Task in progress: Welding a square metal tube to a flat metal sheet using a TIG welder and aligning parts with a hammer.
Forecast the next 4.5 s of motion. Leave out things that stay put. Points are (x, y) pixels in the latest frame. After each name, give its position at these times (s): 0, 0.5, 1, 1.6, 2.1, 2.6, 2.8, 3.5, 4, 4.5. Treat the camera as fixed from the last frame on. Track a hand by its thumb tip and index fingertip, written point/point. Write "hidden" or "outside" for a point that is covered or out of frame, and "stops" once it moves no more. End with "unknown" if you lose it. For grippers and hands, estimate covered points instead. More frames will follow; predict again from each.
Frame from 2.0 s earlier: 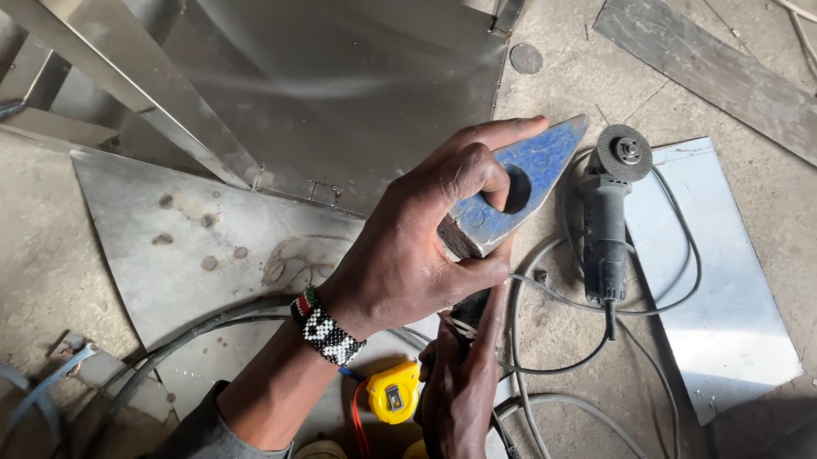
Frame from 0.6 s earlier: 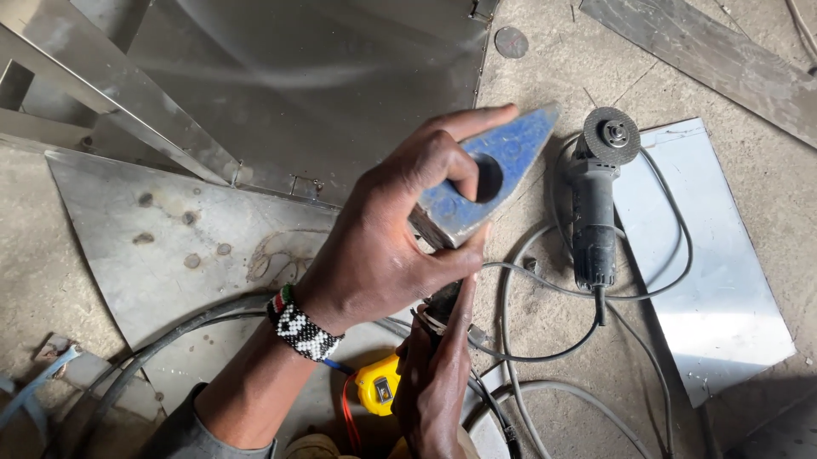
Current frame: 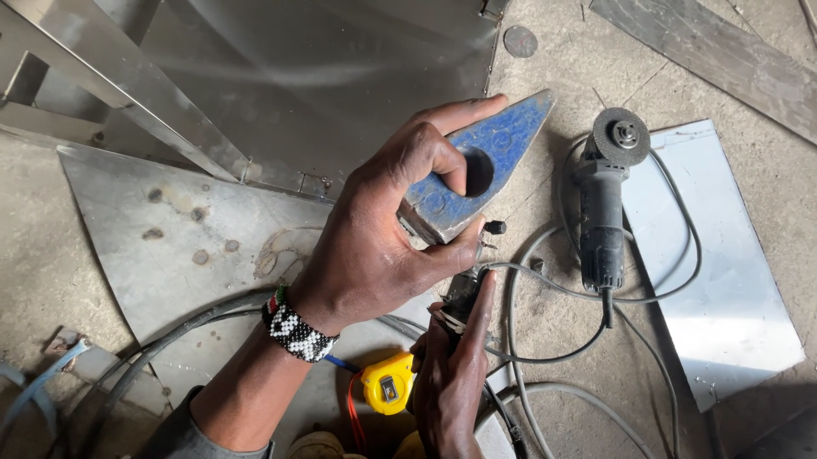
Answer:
blue hammer with metal tube handle: (477, 170) (391, 141) (340, 107) (383, 119) (378, 118) (370, 126) (374, 127) (383, 136) (377, 133) (388, 141)
black TIG welding torch: (463, 291) (464, 277) (462, 281) (433, 279) (421, 282) (425, 281) (428, 278) (408, 276) (391, 285) (397, 284)
left hand: (477, 226)/(453, 205) (407, 196)/(374, 172) (366, 152)/(323, 129) (396, 170)/(361, 153) (392, 168)/(355, 149) (386, 175)/(350, 158) (388, 177)/(355, 158) (392, 188)/(362, 173) (388, 184)/(357, 168) (397, 194)/(363, 179)
right hand: (438, 314)/(493, 274) (437, 322)/(494, 275) (436, 324)/(496, 274) (410, 311)/(465, 260) (405, 320)/(445, 268) (405, 322)/(454, 271) (409, 318)/(462, 270) (396, 321)/(436, 258) (378, 314)/(412, 266) (385, 330)/(421, 266)

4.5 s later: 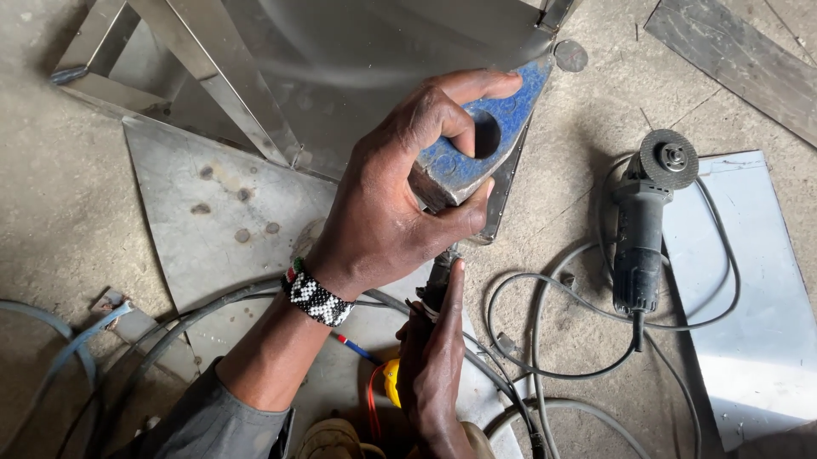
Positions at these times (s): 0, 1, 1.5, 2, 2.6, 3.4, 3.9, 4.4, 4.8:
blue hammer with metal tube handle: (483, 134) (332, 57) (342, 70) (356, 79) (364, 85) (368, 88) (367, 96) (381, 102) (385, 102)
black TIG welding torch: (438, 280) (466, 272) (436, 260) (421, 257) (412, 259) (410, 255) (390, 261) (383, 266) (391, 264)
left hand: (478, 186)/(458, 168) (360, 107)/(319, 86) (367, 123)/(323, 101) (375, 137)/(336, 106) (385, 141)/(348, 117) (381, 144)/(351, 121) (379, 149)/(347, 123) (391, 154)/(363, 134) (390, 154)/(366, 136)
right hand: (422, 324)/(463, 266) (442, 308)/(498, 264) (418, 293)/(470, 246) (403, 298)/(451, 246) (394, 302)/(433, 254) (394, 297)/(437, 238) (381, 301)/(416, 235) (370, 292)/(401, 243) (375, 297)/(417, 240)

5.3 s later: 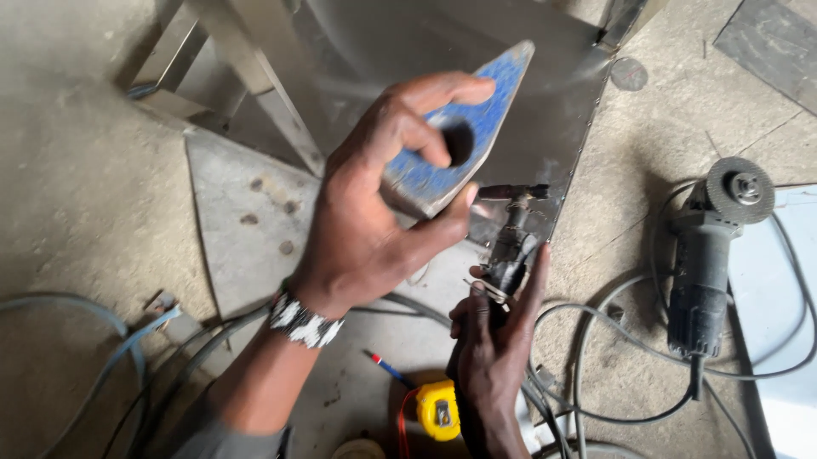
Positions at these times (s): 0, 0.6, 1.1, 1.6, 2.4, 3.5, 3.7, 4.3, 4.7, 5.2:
blue hammer with metal tube handle: (456, 140) (437, 101) (424, 98) (434, 93) (393, 54) outside outside outside outside outside
black TIG welding torch: (508, 252) (574, 109) (555, 112) (559, 107) (525, 185) (478, 274) (465, 273) (402, 241) (403, 235) (409, 222)
left hand: (469, 185)/(438, 173) (450, 148)/(424, 87) (442, 135)/(418, 63) (452, 126)/(427, 61) (417, 104)/(380, 61) outside outside outside outside outside
right hand: (481, 283)/(545, 244) (583, 119)/(592, 93) (566, 119)/(570, 103) (560, 113)/(564, 107) (521, 206)/(536, 181) (458, 314)/(505, 261) (445, 312)/(483, 256) (382, 262)/(438, 219) (380, 257)/(441, 212) (391, 248)/(444, 193)

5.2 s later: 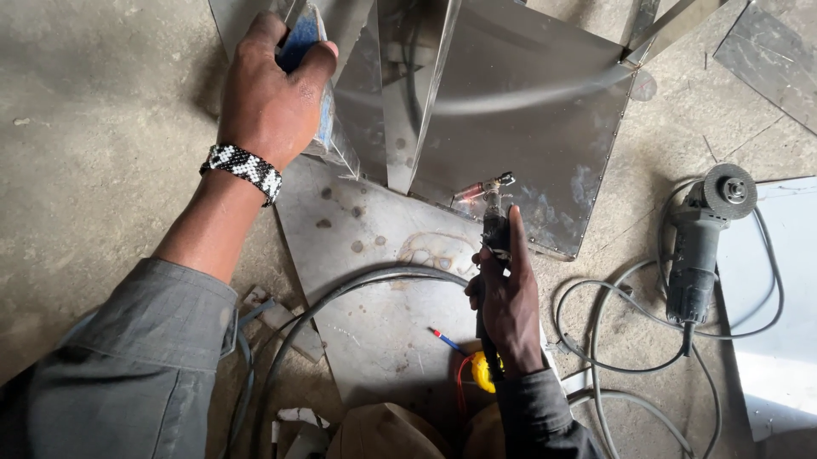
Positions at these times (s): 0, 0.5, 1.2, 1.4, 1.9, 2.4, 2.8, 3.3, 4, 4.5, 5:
blue hammer with metal tube handle: (308, 61) (309, 55) (314, 52) (315, 51) (317, 49) (333, 55) (331, 57) (329, 96) (335, 100) (338, 102) (340, 107)
black TIG welding torch: (495, 229) (490, 229) (483, 231) (480, 233) (491, 232) (494, 234) (489, 233) (482, 234) (502, 234) (519, 236) (504, 232)
left hand: (326, 48)/(292, 66) (329, 44)/(295, 62) (333, 41)/(311, 59) (331, 40)/(317, 57) (335, 41)/(310, 60) (345, 46)/(331, 58) (342, 47)/(339, 54) (324, 42)/(318, 43) (327, 42)/(326, 50) (331, 40)/(330, 52) (337, 42)/(328, 56)
right hand: (485, 250)/(520, 207) (482, 258)/(509, 202) (474, 262)/(496, 207) (473, 259)/(492, 210) (483, 261)/(507, 206) (486, 262)/(510, 206) (483, 266)/(503, 208) (480, 268)/(493, 210) (492, 262)/(516, 206) (509, 255)/(540, 214) (495, 249)/(526, 208)

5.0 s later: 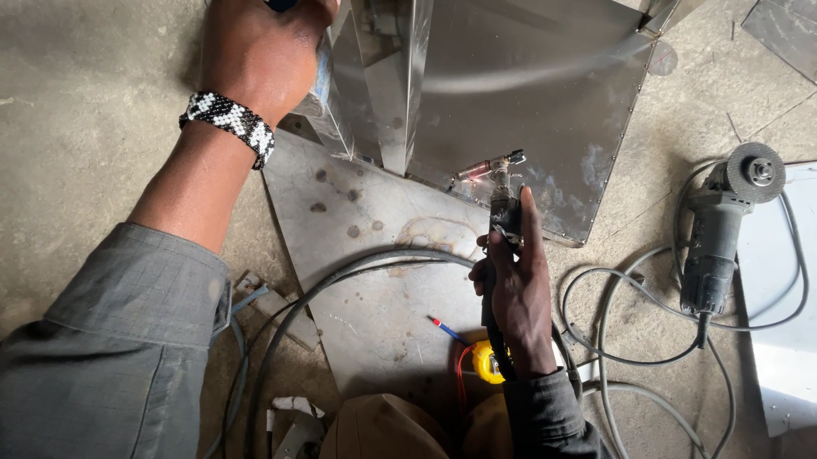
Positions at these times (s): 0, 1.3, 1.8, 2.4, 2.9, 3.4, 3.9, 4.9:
black TIG welding torch: (504, 214) (459, 228) (461, 230) (513, 243) (468, 228) (430, 218) (415, 227) (437, 222)
left hand: outside/(304, 13) (314, 16)/(290, 22) (316, 11)/(308, 24) outside/(306, 22) (295, 5)/(273, 18) (300, 8)/(284, 18) outside/(294, 4) (296, 13)/(262, 20)
right hand: (494, 233)/(529, 188) (449, 261)/(476, 208) (450, 263)/(481, 209) (490, 260)/(548, 236) (449, 252)/(501, 215) (411, 246)/(456, 203) (397, 260)/(430, 216) (415, 249)/(462, 213)

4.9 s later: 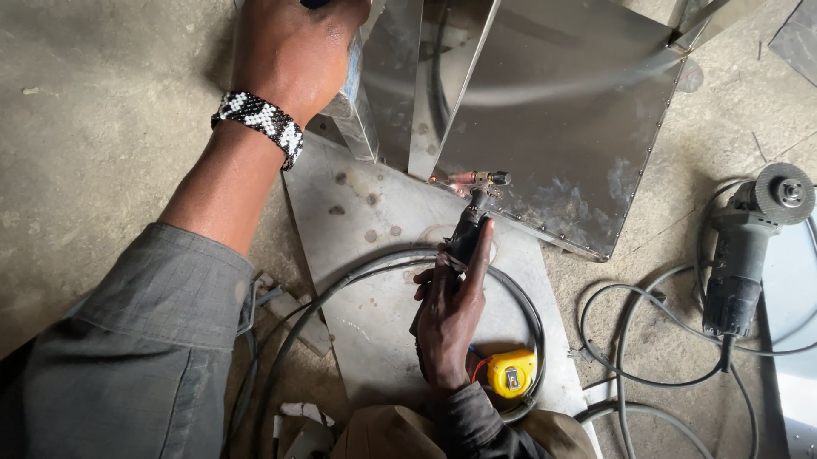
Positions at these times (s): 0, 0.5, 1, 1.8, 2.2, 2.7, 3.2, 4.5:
blue hammer with metal tube handle: (354, 70) (337, 39) (124, 236) (135, 384) (128, 385) (126, 389) (215, 393) (271, 379)
black TIG welding torch: (467, 231) (472, 227) (366, 202) (266, 124) (286, 132) (291, 145) (288, 132) (314, 154)
left hand: (343, 13)/(311, 18) outside (108, 202)/(114, 226) (131, 369)/(136, 374) (120, 369)/(127, 368) (116, 375)/(126, 382) (234, 393)/(230, 393) (291, 381)/(273, 378)
right hand: (445, 257)/(493, 222) (449, 257)/(497, 213) (402, 255)/(385, 169) (280, 144)/(239, 100) (308, 156)/(275, 112) (315, 168)/(276, 119) (311, 157)/(275, 108) (359, 182)/(304, 142)

